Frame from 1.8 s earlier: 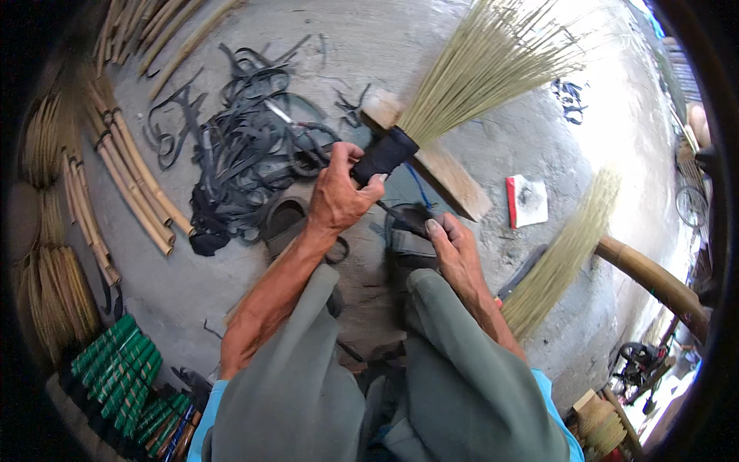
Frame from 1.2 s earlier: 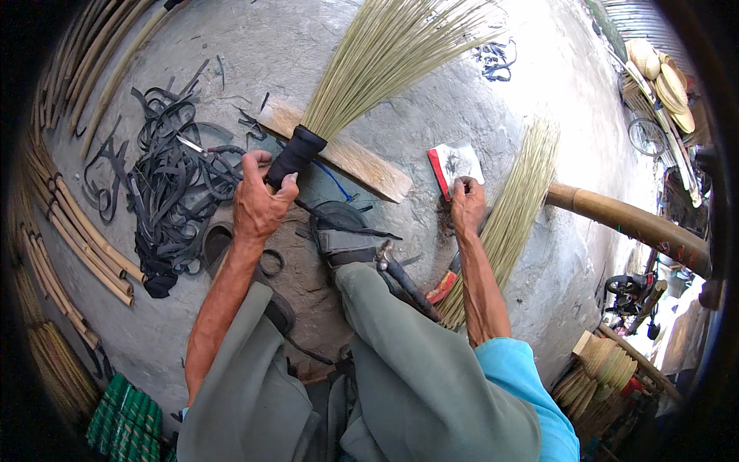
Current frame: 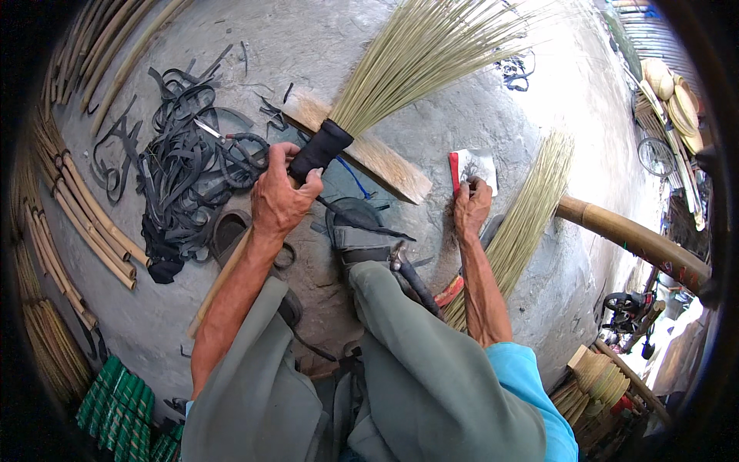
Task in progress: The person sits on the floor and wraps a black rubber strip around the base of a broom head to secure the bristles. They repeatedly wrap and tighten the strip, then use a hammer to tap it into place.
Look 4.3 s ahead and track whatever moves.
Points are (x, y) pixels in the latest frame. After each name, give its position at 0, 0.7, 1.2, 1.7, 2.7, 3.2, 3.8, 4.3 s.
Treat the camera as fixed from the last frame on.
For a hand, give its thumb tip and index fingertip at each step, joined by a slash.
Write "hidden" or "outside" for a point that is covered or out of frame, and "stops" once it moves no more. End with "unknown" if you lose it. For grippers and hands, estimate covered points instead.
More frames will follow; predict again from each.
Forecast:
left hand: (313, 172)/(292, 150) (317, 171)/(291, 150) (317, 171)/(293, 149) (315, 168)/(294, 151) (327, 174)/(301, 150) (324, 176)/(309, 155) (318, 173)/(313, 161) (322, 172)/(316, 162)
right hand: (465, 185)/(471, 181) (464, 182)/(470, 180) (464, 181)/(469, 178) (478, 182)/(480, 181) (333, 170)/(341, 168) (329, 168)/(339, 166) (333, 186)/(339, 169) (418, 287)/(428, 274)

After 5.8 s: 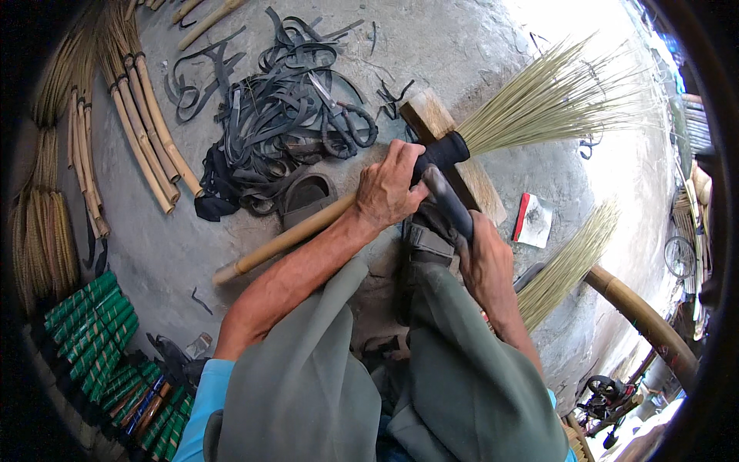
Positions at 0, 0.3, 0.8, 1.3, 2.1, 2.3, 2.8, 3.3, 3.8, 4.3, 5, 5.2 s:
straw broom with bamboo handle: (458, 146) (458, 146) (458, 148) (458, 145) (452, 143) (454, 142) (455, 143) (455, 145) (456, 145) (451, 137) (437, 118) (451, 140)
black rubber strip: (412, 219) (414, 220) (413, 219) (412, 216) (406, 200) (406, 201) (414, 201) (404, 200) (410, 199) (412, 188) (395, 165) (407, 186)
hammer with black grip: (453, 206) (482, 216) (457, 203) (458, 225) (494, 278) stops
left hand: (427, 181)/(419, 147) (429, 183)/(420, 149) (426, 182)/(420, 149) (416, 184)/(411, 147) (391, 192)/(389, 157) (398, 182)/(398, 154) (386, 183)/(390, 174) (392, 188)/(394, 181) (396, 189)/(397, 177) (397, 182)/(391, 151) (386, 168)/(375, 142) (398, 188)/(389, 165)
right hand: (461, 239)/(470, 216) (467, 244)/(477, 217) (462, 235)/(471, 212) (457, 245)/(464, 233) (410, 185)/(410, 192) (414, 222)/(413, 234) (428, 227)/(429, 225) (409, 189)/(416, 202) (420, 190)/(422, 199) (421, 201)/(417, 202) (403, 169)/(408, 175) (415, 188)/(421, 197)

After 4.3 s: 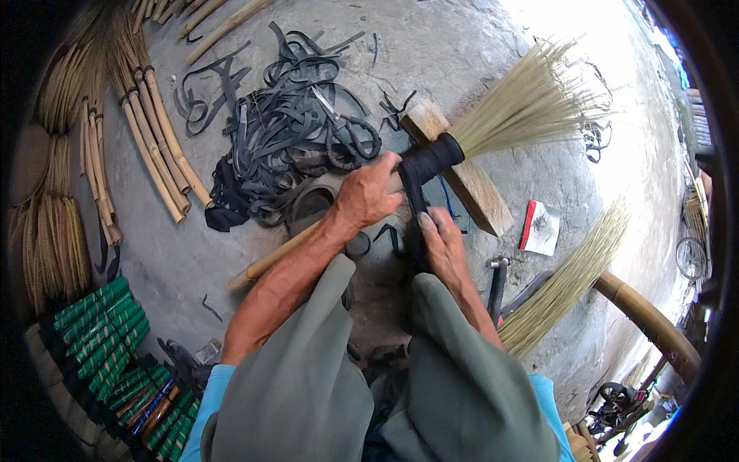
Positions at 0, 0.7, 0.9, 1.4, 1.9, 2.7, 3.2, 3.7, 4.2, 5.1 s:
straw broom with bamboo handle: (453, 147) (438, 128) (453, 149) (458, 168) (450, 153) (442, 143) (421, 120) (460, 169) (446, 145) (439, 135)
black rubber strip: (416, 199) (398, 176) (411, 197) (408, 206) (401, 188) (403, 192) (381, 172) (405, 205) (399, 198) (402, 198)
left hand: (401, 192)/(394, 162) (390, 179)/(378, 154) (401, 198)/(392, 176) (402, 208)/(395, 191) (398, 194)/(387, 172) (387, 194)/(389, 178) (363, 164)/(357, 165) (394, 185)/(383, 190) (381, 180)/(370, 183) (379, 201)/(368, 179)
right hand: (424, 211)/(420, 212) (406, 180)/(412, 185) (418, 199)/(424, 207) (417, 204)/(427, 219) (408, 189)/(423, 205) (409, 200)/(415, 207) (391, 175)/(401, 183) (413, 206)/(419, 217) (404, 200)/(398, 207) (416, 214)/(412, 228)

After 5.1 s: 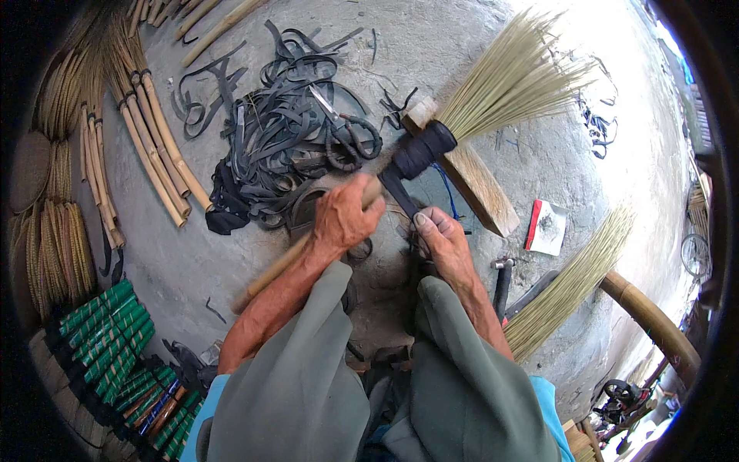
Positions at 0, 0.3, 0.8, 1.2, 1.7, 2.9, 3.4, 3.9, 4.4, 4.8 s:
straw broom with bamboo handle: (442, 134) (453, 148) (459, 158) (457, 153) (458, 148) (461, 153) (470, 156) (456, 141) stops
black rubber strip: (404, 200) (410, 210) (413, 212) (414, 211) (419, 212) (421, 209) (417, 197) (417, 193) (416, 188) (409, 184)
left hand: (380, 203)/(369, 180) (386, 208)/(377, 186) (388, 213)/(380, 192) (391, 209)/(383, 186) (394, 207)/(385, 181) (397, 210)/(391, 190) (409, 212)/(406, 204) (402, 191)/(389, 176) (395, 191)/(384, 175) (391, 189)/(386, 175)
right hand: (419, 216)/(414, 230) (426, 229)/(419, 244) (430, 231)/(422, 248) (430, 234)/(423, 250) (433, 235)/(425, 252) (435, 232)/(426, 246) (426, 208)/(417, 212) (394, 150)/(398, 163) (441, 188)/(432, 205) (434, 195)/(425, 203)

